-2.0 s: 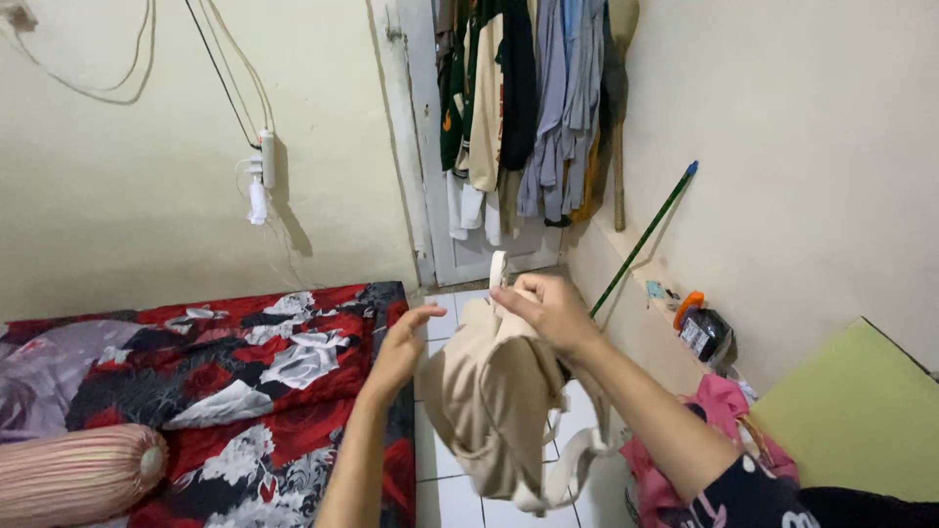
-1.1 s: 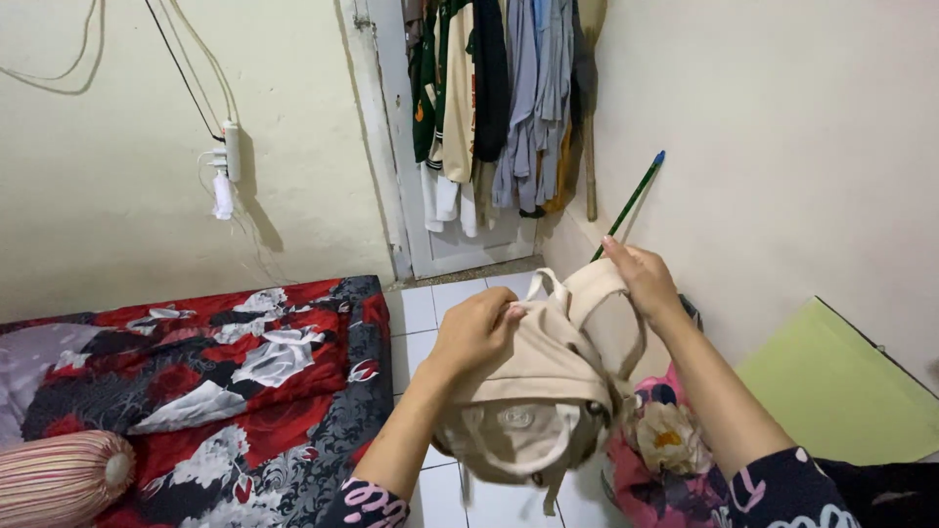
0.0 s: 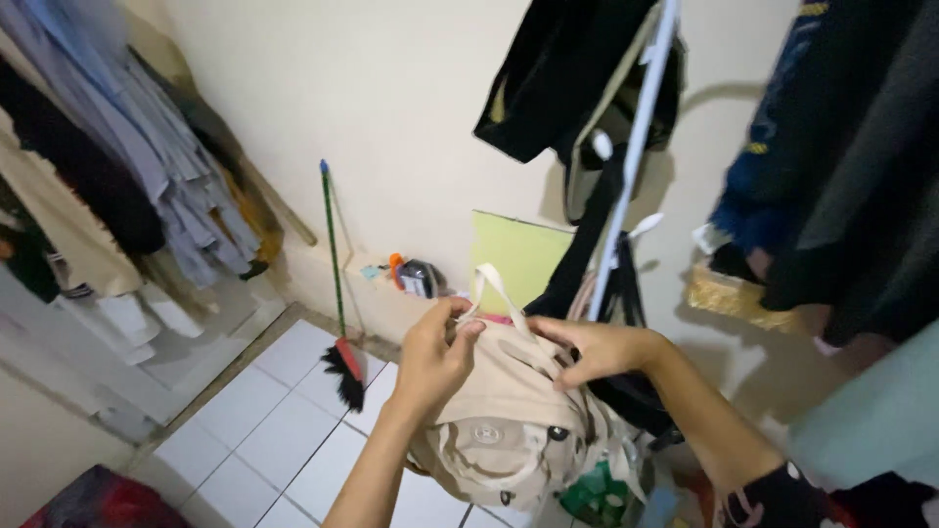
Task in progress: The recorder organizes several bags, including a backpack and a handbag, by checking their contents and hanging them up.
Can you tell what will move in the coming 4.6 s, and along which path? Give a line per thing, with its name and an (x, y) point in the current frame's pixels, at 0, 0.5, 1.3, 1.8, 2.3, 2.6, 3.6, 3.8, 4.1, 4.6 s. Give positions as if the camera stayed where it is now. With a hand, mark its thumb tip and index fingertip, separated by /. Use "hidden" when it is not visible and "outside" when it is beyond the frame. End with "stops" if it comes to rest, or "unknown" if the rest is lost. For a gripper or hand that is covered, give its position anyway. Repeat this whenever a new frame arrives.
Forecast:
beige backpack: (502, 411) (577, 377) (577, 372) (610, 362) (586, 368) (584, 371) (664, 334) (646, 340) (634, 306) (624, 328)
black leather handbag: (638, 399) (638, 399) (638, 399) (638, 399) (638, 399) (670, 395) (748, 388) (713, 405) (708, 369) (719, 414)
left hand: (478, 325)/(470, 311) (557, 301)/(546, 286) (564, 286)/(558, 280) (605, 274)/(593, 281) (609, 284)/(592, 298) (610, 284)/(576, 267) (695, 196)/(671, 199) (649, 213)/(625, 230) (631, 203)/(617, 214) (610, 219)/(582, 232)
right hand: (557, 390)/(521, 327) (632, 323)/(600, 298) (620, 322)/(586, 300) (623, 266)/(617, 252) (619, 267)/(628, 258) (638, 236)/(635, 243) (676, 218)/(678, 215) (668, 226)/(671, 234) (675, 237)/(699, 227) (694, 250)/(698, 243)

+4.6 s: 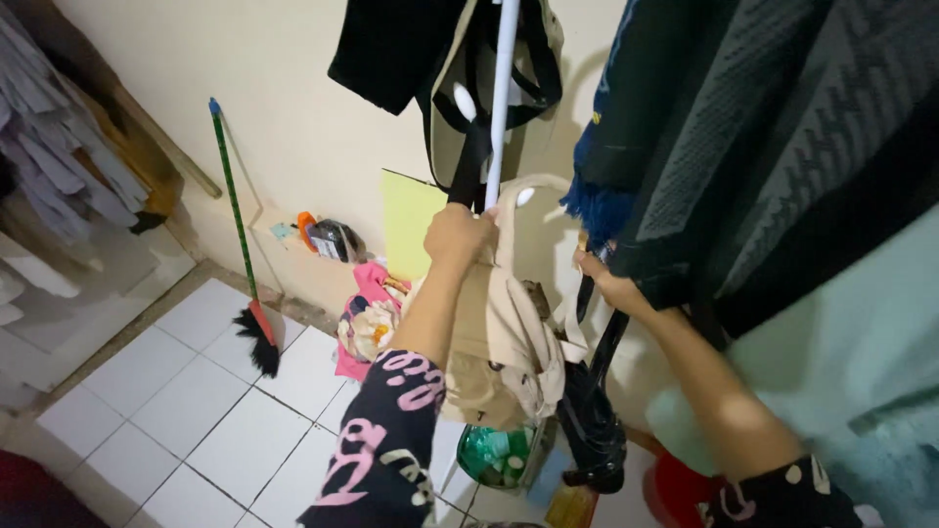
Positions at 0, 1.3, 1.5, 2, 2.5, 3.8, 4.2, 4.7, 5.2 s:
beige backpack: (502, 337) (518, 303) (512, 292) (521, 282) (529, 297) (496, 371) (457, 396) (501, 380) (534, 395)
black leather handbag: (590, 428) (600, 417) (577, 395) (600, 289) (579, 303) outside outside hidden outside
left hand: (495, 217)/(468, 228) (515, 153)/(508, 174) (522, 162)/(510, 181) (513, 162)/(511, 176) (545, 207)/(527, 174) (465, 356)/(458, 352) (469, 326)/(497, 348) (335, 229)/(381, 247) (161, 305)/(223, 302)
right hand: (577, 258)/(588, 247) (574, 223)/(572, 224) (535, 202)/(546, 223) (531, 156)/(551, 154) (533, 179)/(545, 197) (509, 314)/(531, 334) (486, 270)/(483, 284) (545, 201)/(547, 202) (553, 192)/(570, 175)

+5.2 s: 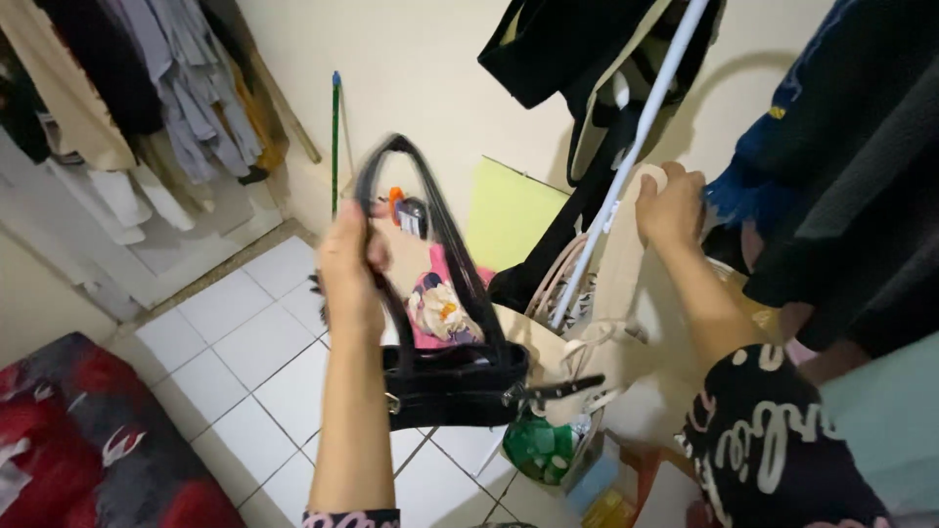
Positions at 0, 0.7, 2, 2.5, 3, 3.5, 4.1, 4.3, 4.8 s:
beige backpack: (599, 359) (548, 364) (532, 376) (484, 352) (484, 352) (484, 352) hidden hidden hidden
black leather handbag: (452, 384) (333, 362) (457, 292) (410, 402) (304, 380) (251, 411) (232, 340) (224, 336) (192, 298)
left hand: (347, 205)/(383, 215) (293, 219)/(318, 231) (469, 296)/(471, 292) (427, 252)/(430, 267) (269, 232)/(283, 243) (95, 271)/(105, 262) (243, 331)/(223, 355) (236, 347)/(224, 339) (209, 318)/(190, 306)
right hand: (647, 177)/(665, 165) (512, 264)/(524, 230) (548, 336)/(550, 296) (477, 313)/(486, 289) (343, 289)/(328, 292) (202, 281)/(200, 292) (123, 262)/(130, 271) (168, 225)/(168, 234) (231, 329)/(177, 309)

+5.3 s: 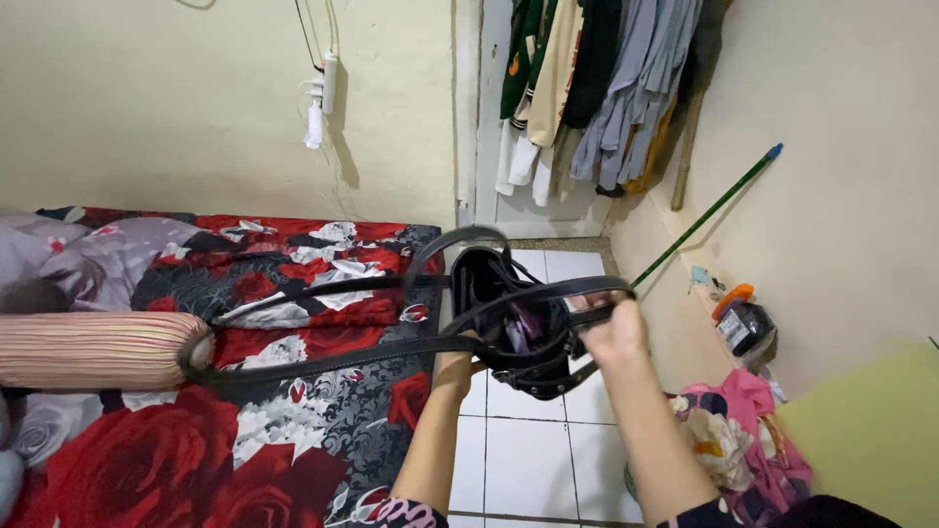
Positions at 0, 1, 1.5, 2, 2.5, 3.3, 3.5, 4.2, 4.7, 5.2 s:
black leather handbag: (514, 323) (508, 315) (502, 301) (535, 296) (547, 316) (543, 345) (540, 349) (522, 360) (507, 358) (475, 361)
bunch of lip gloss tubes with paper slip: (521, 326) (521, 326) hidden hidden hidden hidden hidden (507, 367) (494, 376) (469, 341)
left hand: (476, 333)/(480, 336) (457, 331)/(450, 301) (461, 322)/(461, 288) (470, 318)/(476, 289) (498, 327)/(493, 293) (493, 342)/(501, 303) (486, 353)/(500, 310) (475, 352)/(483, 318) (469, 348)/(469, 318) (442, 341)/(435, 324)
right hand: (611, 282)/(603, 286) (567, 304)/(565, 280) (525, 322)/(531, 299) (548, 321)/(559, 314) (542, 306)/(529, 305) (513, 372)/(515, 374) (511, 390)/(512, 389) (500, 337)/(493, 350) (482, 365)/(481, 358) (466, 362)/(460, 341)

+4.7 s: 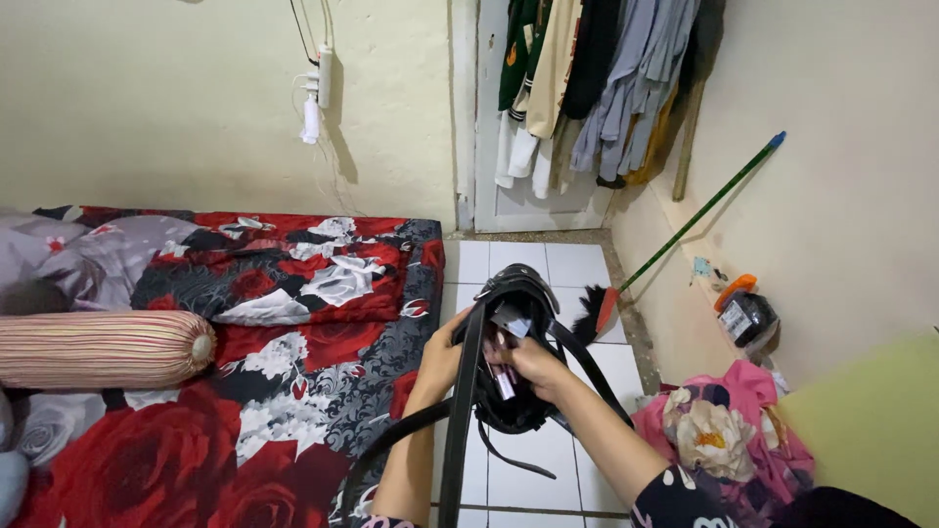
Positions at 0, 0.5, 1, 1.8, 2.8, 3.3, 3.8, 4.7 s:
black leather handbag: (514, 349) (481, 352) (465, 334) (474, 326) (423, 323) (452, 340) (485, 364) (443, 327)
bunch of lip gloss tubes with paper slip: (500, 367) (475, 332) (515, 276) (515, 289) (556, 319) (470, 342) (509, 332) (568, 318)
left hand: (475, 339)/(475, 308) (448, 332)/(441, 315) (427, 330)/(414, 308) (434, 331)/(425, 296) (385, 328)/(369, 304) (421, 329)/(404, 300) (448, 335)/(442, 313) (408, 312)/(396, 283)
right hand: (488, 356)/(487, 349) (472, 353)/(466, 332) (506, 289)/(502, 273) (495, 312)/(520, 276) (538, 338)/(546, 327) (486, 346)/(476, 332) (489, 350)/(486, 341) (550, 314)/(534, 306)

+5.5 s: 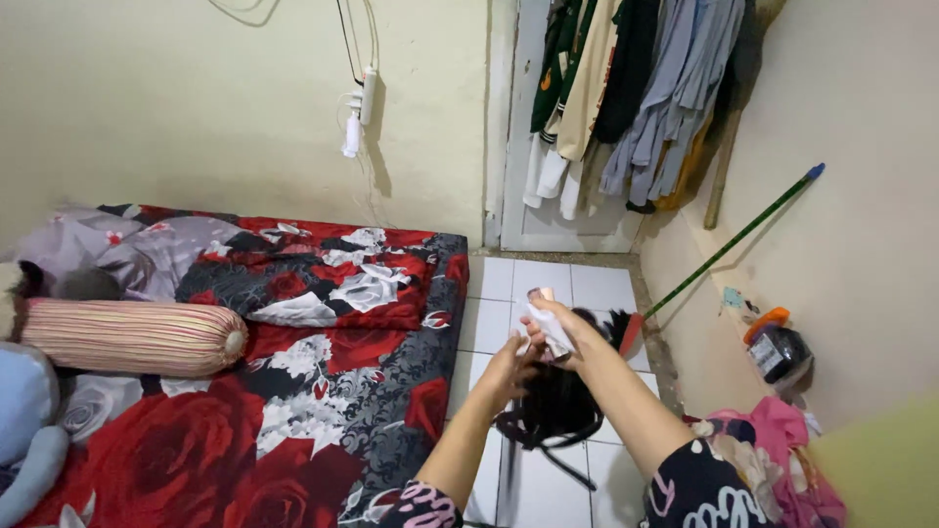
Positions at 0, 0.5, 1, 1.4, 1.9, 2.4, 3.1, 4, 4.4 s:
black leather handbag: (555, 393) (537, 343) (636, 398) (680, 478) outside outside hidden hidden hidden
bunch of lip gloss tubes with paper slip: (546, 323) (613, 304) (737, 327) (915, 448) outside hidden hidden hidden hidden
left hand: (508, 332)/(528, 342) (479, 359)/(457, 356) (494, 348)/(488, 369) (657, 346)/(670, 343) outside unknown
right hand: (536, 294)/(526, 317) (596, 291)/(573, 300) (730, 315)/(682, 306) (896, 414)/(852, 410) outside unknown

